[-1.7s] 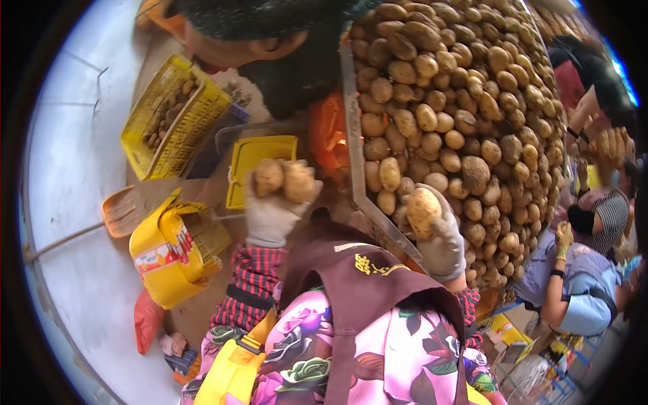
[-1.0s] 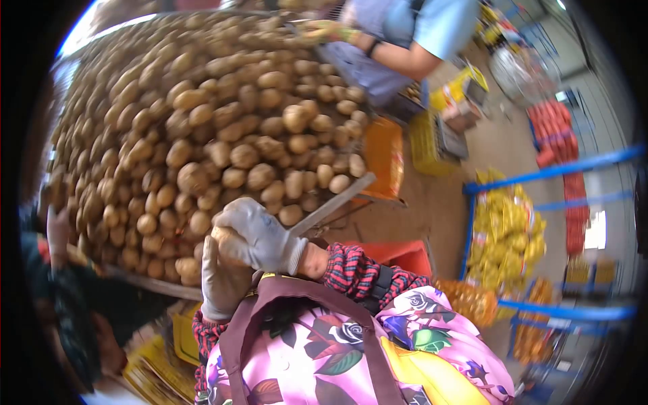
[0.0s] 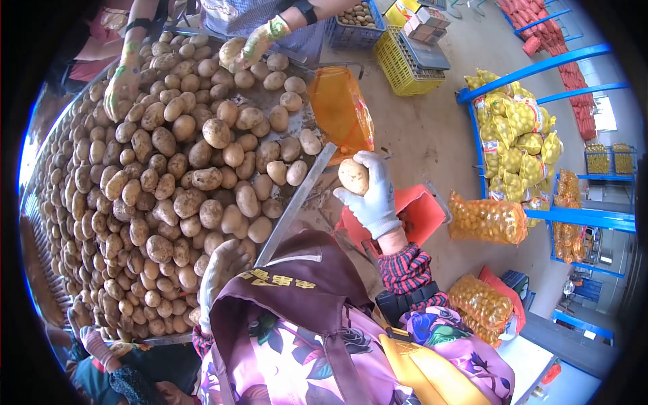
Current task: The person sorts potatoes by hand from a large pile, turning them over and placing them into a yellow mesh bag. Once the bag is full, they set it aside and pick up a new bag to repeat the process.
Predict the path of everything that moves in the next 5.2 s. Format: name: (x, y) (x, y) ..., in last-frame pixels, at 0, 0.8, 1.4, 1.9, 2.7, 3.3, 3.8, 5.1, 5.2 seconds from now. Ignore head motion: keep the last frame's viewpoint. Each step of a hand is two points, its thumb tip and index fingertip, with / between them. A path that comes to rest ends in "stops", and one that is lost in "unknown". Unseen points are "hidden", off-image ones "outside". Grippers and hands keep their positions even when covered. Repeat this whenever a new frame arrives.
round tan potato: hidden hidden (183, 203) (181, 217) (182, 226) (185, 258) (178, 246) (156, 274) (155, 275)
smooth oval potato: hidden (165, 134) (165, 134) (165, 134) (170, 131) (168, 227) (158, 218) (137, 252) (136, 253)
dusty oval potato: hidden hidden hidden hidden hidden hidden (175, 171) (154, 232) (153, 232)
left hand: (220, 250)/(228, 243) (189, 277)/(204, 263) (165, 205)/(189, 181) (159, 208)/(176, 193) (163, 213)/(174, 197) (155, 242)/(170, 213) (146, 234)/(163, 197) (135, 259)/(142, 232) (135, 261)/(141, 236)
right hand: (336, 189)/(359, 156) (272, 130)/(277, 113) (187, 230)/(169, 180) (161, 185)/(165, 188) (171, 126)/(174, 125) (192, 134)/(171, 138) (166, 146)/(171, 176) (130, 151)/(125, 141) (110, 160)/(107, 147)

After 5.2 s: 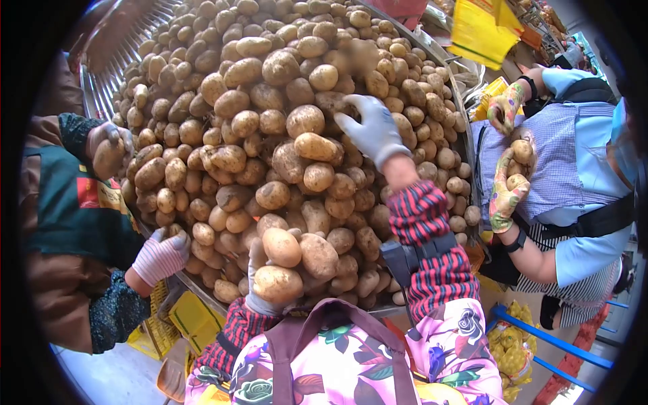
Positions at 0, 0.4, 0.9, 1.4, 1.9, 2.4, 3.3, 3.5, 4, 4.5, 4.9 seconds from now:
round tan potato: (277, 285) (267, 292) (260, 272) (289, 314) (227, 326) (200, 335) hidden hidden hidden hidden hidden
smooth oval potato: (281, 247) (268, 255) (257, 233) (292, 286) (210, 311) (187, 325) hidden hidden hidden hidden hidden
dusty oval potato: (319, 256) (305, 264) (299, 240) (371, 292) (258, 300) (200, 315) hidden hidden hidden hidden hidden
large dirt-speckled potato: hidden hidden hidden hidden hidden hidden (251, 257) (249, 257) (233, 262) (236, 261) (250, 278)
left hand: (267, 246)/(294, 231) (245, 246)/(285, 237) (230, 229)/(275, 214) (259, 275)/(306, 265) (197, 309)/(222, 294) (185, 330)/(188, 315) (221, 249)/(257, 231) (223, 246)/(258, 233) (206, 247)/(239, 237) (210, 249)/(245, 239) (220, 255)/(257, 260)
right hand: (338, 118)/(346, 101) (332, 144)/(346, 111) (308, 192)/(305, 146) (409, 286)/(362, 266) (263, 306)/(257, 278) (249, 307)/(245, 293) (252, 277)/(254, 228) (242, 282)/(248, 230) (234, 286)/(233, 233) (232, 286)/(233, 234) (261, 230)/(258, 225)

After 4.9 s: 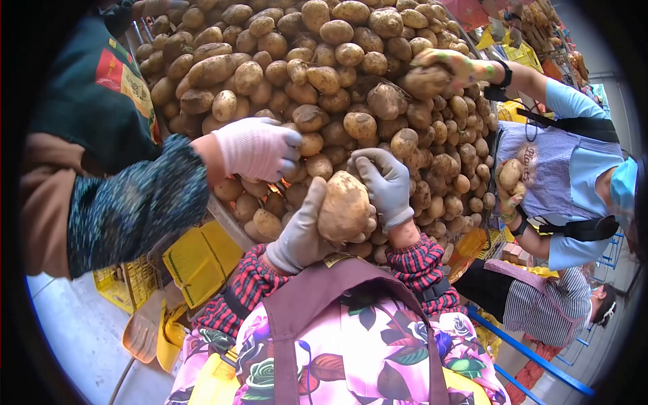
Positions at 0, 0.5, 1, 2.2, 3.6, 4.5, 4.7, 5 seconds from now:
large dirt-speckled potato: (343, 208) (345, 199) (345, 221) (275, 210) (284, 210) (270, 196) (272, 192) (267, 205)
smooth golden potato: hidden hidden hidden hidden (364, 115) (280, 162) (280, 157) (273, 164)
dirt-streaked yellow potato: (315, 14) (315, 14) (315, 14) (315, 14) (315, 14) (309, 11) (312, 8) (339, 103)
left hand: (308, 176)/(355, 188) (316, 173)/(356, 178) (327, 199)/(353, 197) (260, 177)/(289, 168) (267, 176)/(302, 168) (254, 155)/(287, 143) (249, 151)/(286, 139) (241, 161)/(283, 145)
right hand: (362, 157)/(355, 152) (339, 198)/(346, 167) (354, 195)/(338, 192) (368, 134)/(368, 119) (382, 93)/(348, 83) (304, 24)/(318, 1) (312, 20)/outside (337, 94)/(333, 76)

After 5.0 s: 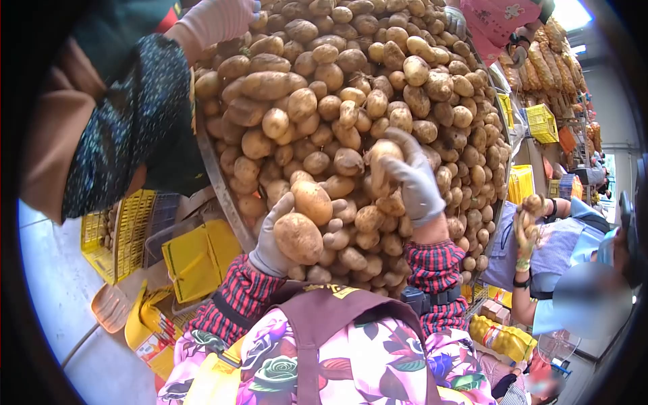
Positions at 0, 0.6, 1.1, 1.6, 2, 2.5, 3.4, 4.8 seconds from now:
large dirt-speckled potato: (298, 238) (275, 284) (285, 296) (257, 279) (229, 302) hidden hidden hidden
smooth golden potato: (312, 201) (274, 243) (289, 256) (252, 243) (212, 270) hidden hidden hidden
dirt-streaked yellow potato: (385, 162) (311, 248) (328, 264) (349, 234) (245, 277) hidden hidden hidden
left hand: (283, 191)/(324, 186) (242, 240)/(292, 227) (254, 249)/(309, 240) (228, 238)/(269, 231) (190, 268)/(213, 255) (180, 258)/(183, 251) (383, 179)/(383, 173) (381, 237)/(388, 213)
right hand: (388, 156)/(385, 133) (311, 242)/(310, 212) (356, 219)/(352, 203) (373, 236)/(340, 208) (282, 271)/(274, 241) (363, 238)/(360, 221) (408, 72)/(410, 63) (376, 226)/(372, 208)

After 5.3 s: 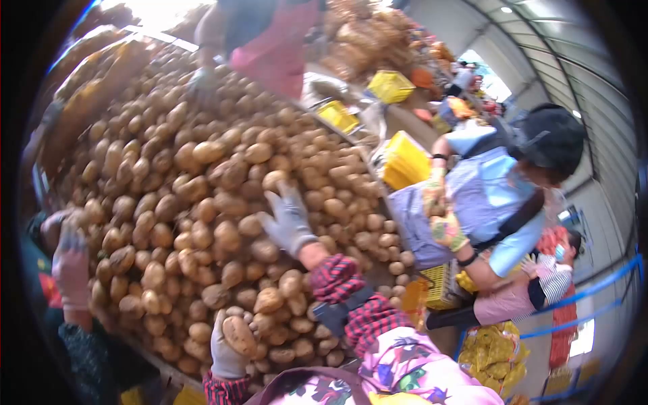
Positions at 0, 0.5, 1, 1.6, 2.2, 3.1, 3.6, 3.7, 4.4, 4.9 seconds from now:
oval brown potato: (239, 335) (222, 331) (215, 321) (226, 337) (222, 359) outside hidden hidden hidden hidden
pale oblong potato: hidden (205, 151) (195, 158) (221, 299) (205, 319) outside hidden hidden hidden hidden
large round muddy potato: hidden (226, 175) (226, 175) (226, 175) (248, 206) (257, 390) (234, 395) (237, 387) (244, 383) (295, 371)
left hand: (216, 310)/(233, 314) (204, 305)/(223, 309) (197, 296)/(219, 282) (197, 302)/(234, 293) (185, 327)/(216, 310) outside (211, 396)/(234, 378) (202, 388)/(230, 372) (211, 385)/(230, 363) (280, 370)/(278, 357)
right hand: (261, 217)/(267, 200) (227, 181)/(228, 159) (195, 173)/(194, 150) (272, 193)/(274, 182) (255, 208)/(242, 182) (256, 391)/(241, 374) outside/(219, 391) outside/(234, 380) (258, 401)/(237, 356) (303, 397)/(290, 356)

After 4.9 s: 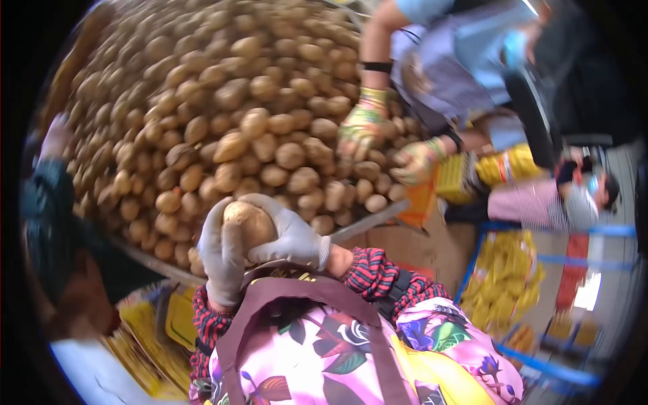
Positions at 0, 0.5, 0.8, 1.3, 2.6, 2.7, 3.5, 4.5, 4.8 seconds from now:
large round muddy potato: (247, 225) (424, 224) (428, 196) hidden hidden hidden hidden hidden hidden
long tan potato: hidden hidden hidden hidden hidden hidden hidden (220, 123) (198, 130)
left hand: (225, 220)/(229, 206) (337, 231)/(339, 220) (325, 229)/(324, 219) (287, 220)/(279, 203) (272, 150)/(261, 115) (272, 150)/(266, 119) (277, 138)/(279, 133) (194, 118)/(222, 110) (173, 128)/(199, 107)
right hand: (253, 262)/(242, 204) (443, 228)/(425, 215) (439, 202)/(430, 205) (278, 152)/(277, 107) (300, 165)/(298, 152) (280, 132)/(280, 118) (307, 173)/(300, 160) (249, 26)/(254, 14) (239, 30)/(246, 15)

